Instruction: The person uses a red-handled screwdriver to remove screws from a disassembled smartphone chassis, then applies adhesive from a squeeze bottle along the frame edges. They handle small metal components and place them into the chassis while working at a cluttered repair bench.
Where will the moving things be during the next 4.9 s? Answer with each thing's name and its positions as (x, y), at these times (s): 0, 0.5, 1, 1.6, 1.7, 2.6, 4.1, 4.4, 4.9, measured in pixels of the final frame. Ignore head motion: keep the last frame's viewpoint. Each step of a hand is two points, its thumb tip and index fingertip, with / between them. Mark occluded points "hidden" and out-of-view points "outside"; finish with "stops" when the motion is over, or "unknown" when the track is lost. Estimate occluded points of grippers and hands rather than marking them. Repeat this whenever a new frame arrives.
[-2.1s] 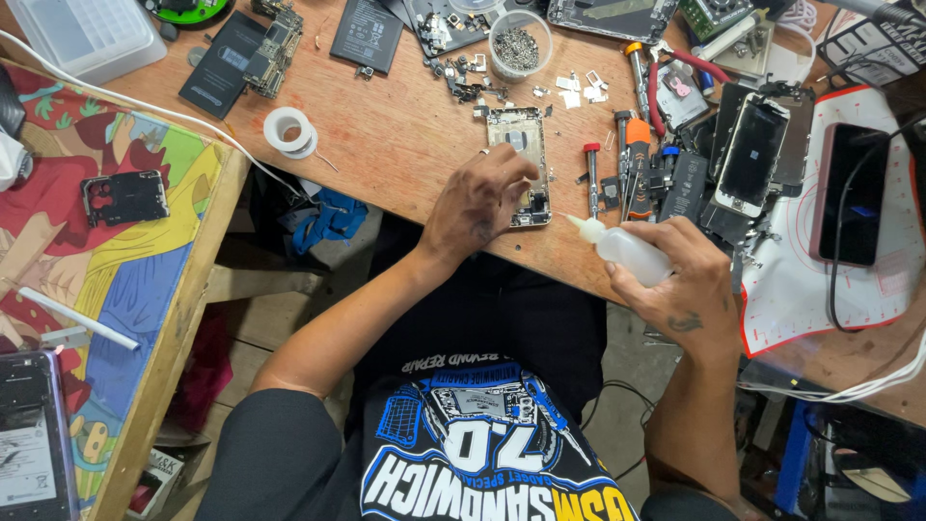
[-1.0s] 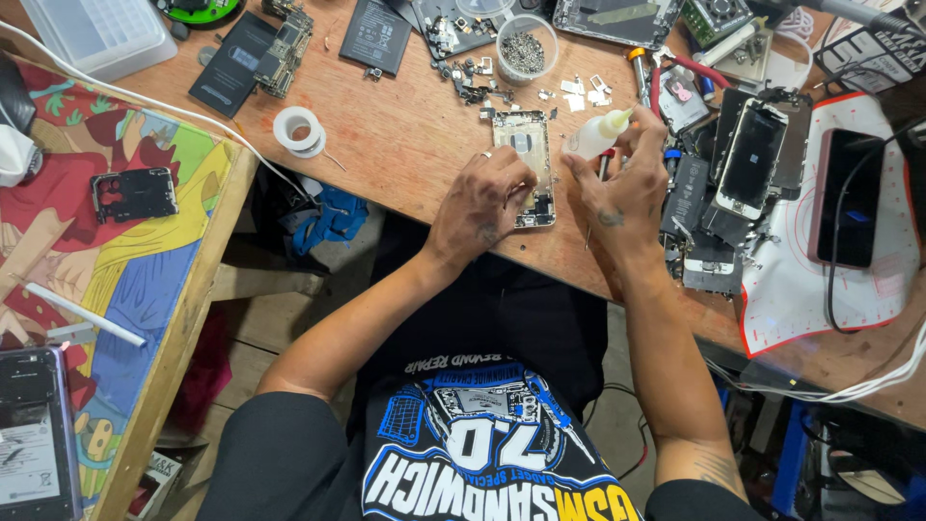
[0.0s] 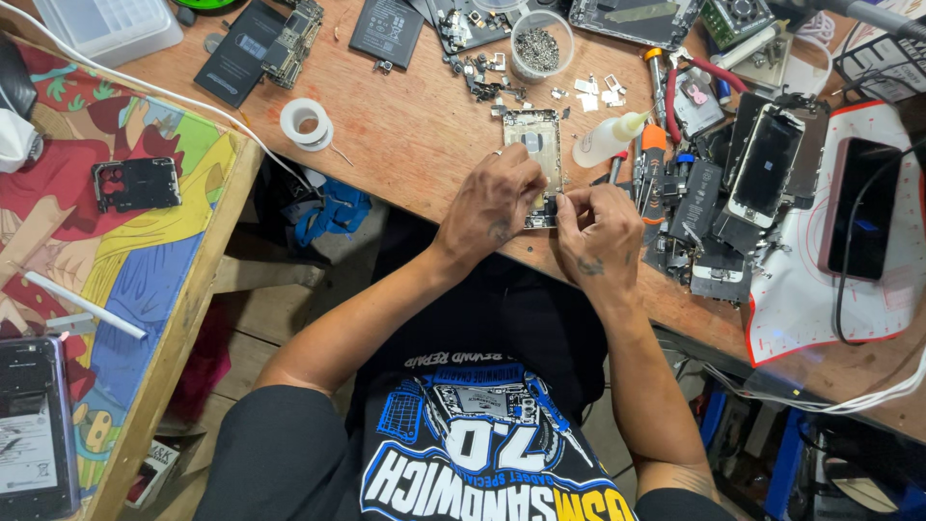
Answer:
translucent squeeze bottle: (605, 142) (605, 142) (605, 142) (605, 142) (605, 142) (622, 248) (597, 266) (624, 245) (607, 136)
right hand: (561, 198)/(570, 204) (565, 195)/(574, 200) (566, 195)/(572, 202) (571, 198)/(575, 200) (591, 188)/(596, 185) (604, 260)/(631, 221) (580, 281)/(603, 249) (608, 255)/(634, 226) (589, 144)/(636, 121)

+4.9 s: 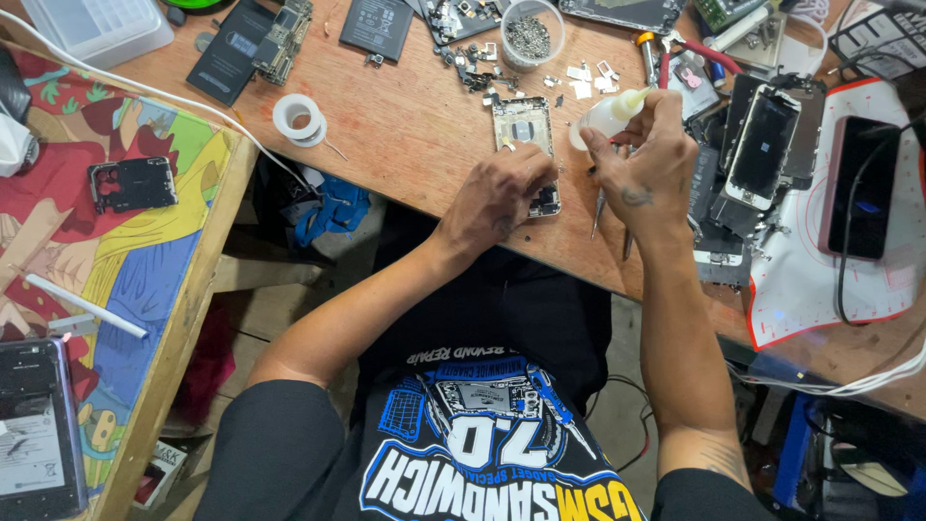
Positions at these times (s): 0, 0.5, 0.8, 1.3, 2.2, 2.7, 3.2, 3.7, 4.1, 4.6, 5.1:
left hand: (543, 177)/(541, 179) (516, 166)/(538, 142) (516, 173)/(527, 153) (559, 224)/(537, 170) (558, 226)/(536, 170) (558, 225)/(537, 171) (557, 224)/(534, 174) (557, 222)/(534, 171) (555, 224)/(533, 173) (550, 224)/(534, 170) (546, 222)/(531, 170)
right hand: (586, 130)/(633, 106) (592, 174)/(607, 170) (555, 190)/(564, 183) (563, 181)/(570, 178) (565, 178)/(572, 179) (565, 178)/(572, 178) (564, 179)/(571, 182) (564, 183)/(570, 184) (565, 185)/(571, 185) (563, 187)/(570, 185) (562, 189)/(565, 180)

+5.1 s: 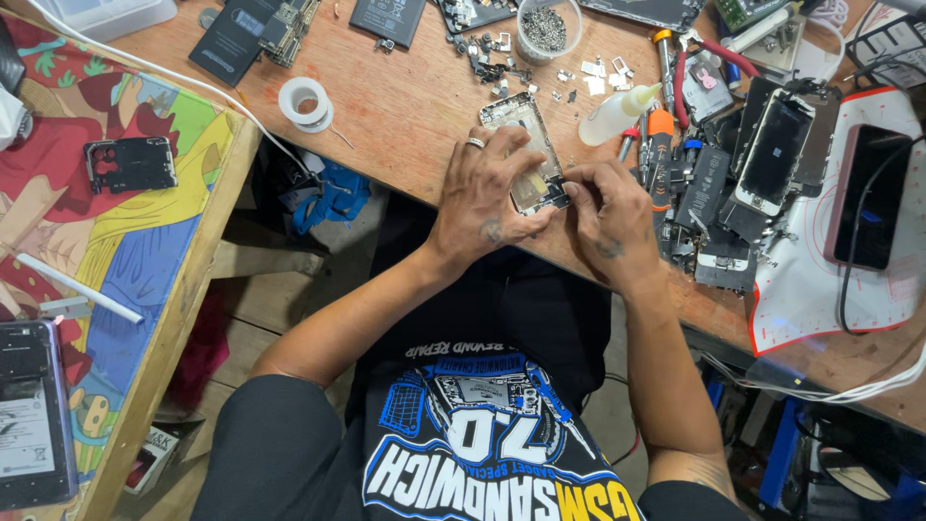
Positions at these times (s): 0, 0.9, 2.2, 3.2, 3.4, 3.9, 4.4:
left hand: (551, 218)/(538, 164) (566, 234)/(534, 161) (560, 228)/(535, 159) (561, 230)/(535, 159) (559, 229)/(535, 160) (562, 233)/(535, 159) (548, 226)/(539, 162)

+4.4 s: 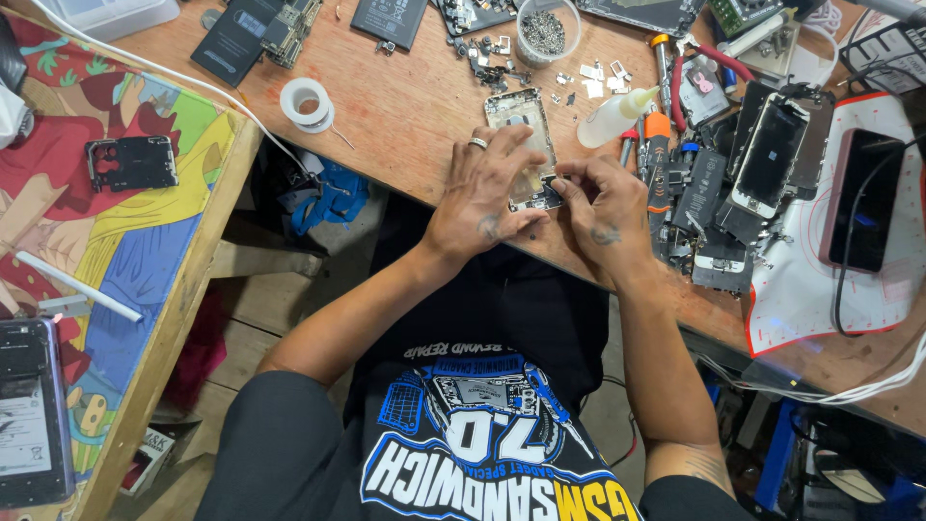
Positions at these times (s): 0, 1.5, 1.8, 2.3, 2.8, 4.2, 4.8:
translucent squeeze bottle: (611, 120) (632, 144) (636, 176) (625, 176) (620, 175) (613, 125) (613, 125)
left hand: (549, 226)/(541, 163) (534, 185)/(537, 186) (524, 184)/(534, 184) (525, 176)/(534, 170) (525, 174)/(534, 171) (532, 168)/(535, 167) (524, 178)/(534, 164)
right hand: (557, 185)/(561, 168) (601, 162)/(637, 116) (635, 198)/(629, 152) (635, 198)/(614, 160) (638, 194)/(606, 161) (617, 152)/(650, 135) (552, 177)/(556, 167)

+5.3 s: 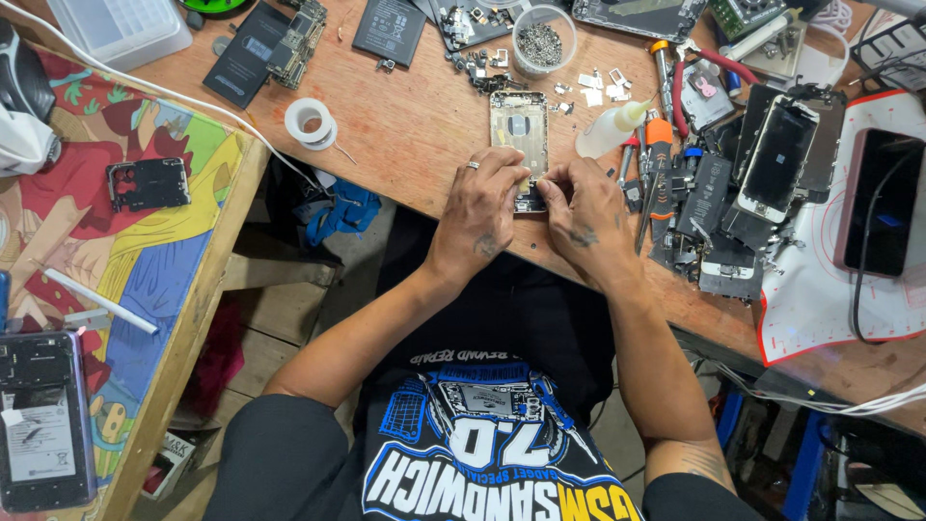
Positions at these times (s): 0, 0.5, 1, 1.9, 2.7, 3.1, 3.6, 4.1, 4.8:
right hand: (541, 184)/(552, 180) (546, 183)/(553, 180) (548, 183)/(556, 181) (536, 190)/(544, 174) (541, 184)/(550, 179) (542, 185)/(552, 182) (543, 184)/(551, 182) (551, 194)/(560, 167) (603, 159)/(660, 114)

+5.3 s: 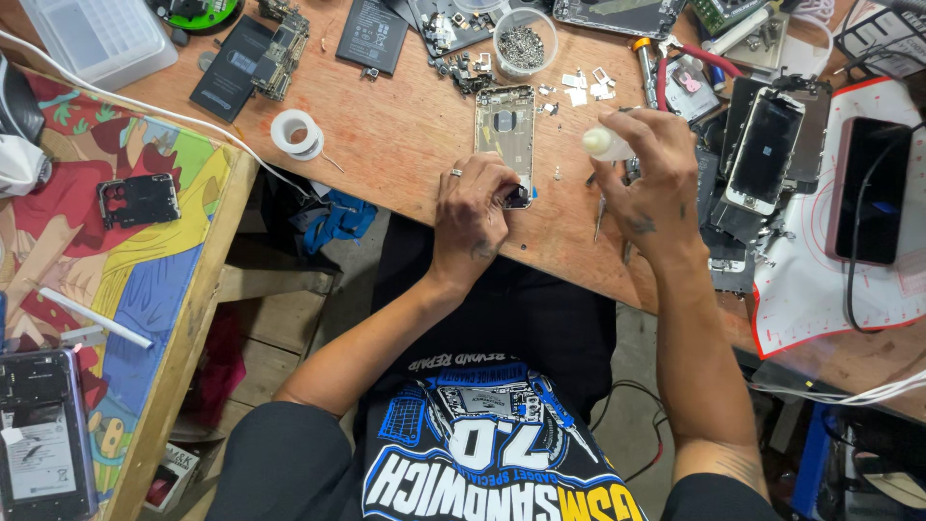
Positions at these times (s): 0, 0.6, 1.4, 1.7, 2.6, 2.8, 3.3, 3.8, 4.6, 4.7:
translucent squeeze bottle: (611, 143) (599, 145) (591, 150) (609, 132) (591, 131) stops
left hand: (507, 185)/(510, 185) (508, 189)/(515, 186) (510, 186)/(514, 185) (504, 190)/(513, 186) (496, 184)/(507, 172) (505, 189)/(509, 178) (519, 222)/(511, 180) stops
right hand: (594, 159)/(607, 123) (616, 152)/(587, 137) (604, 161)/(574, 147) (618, 145)/(603, 113) (602, 150)/(639, 136) (539, 208)/(550, 179) (530, 193)/(539, 188) stops

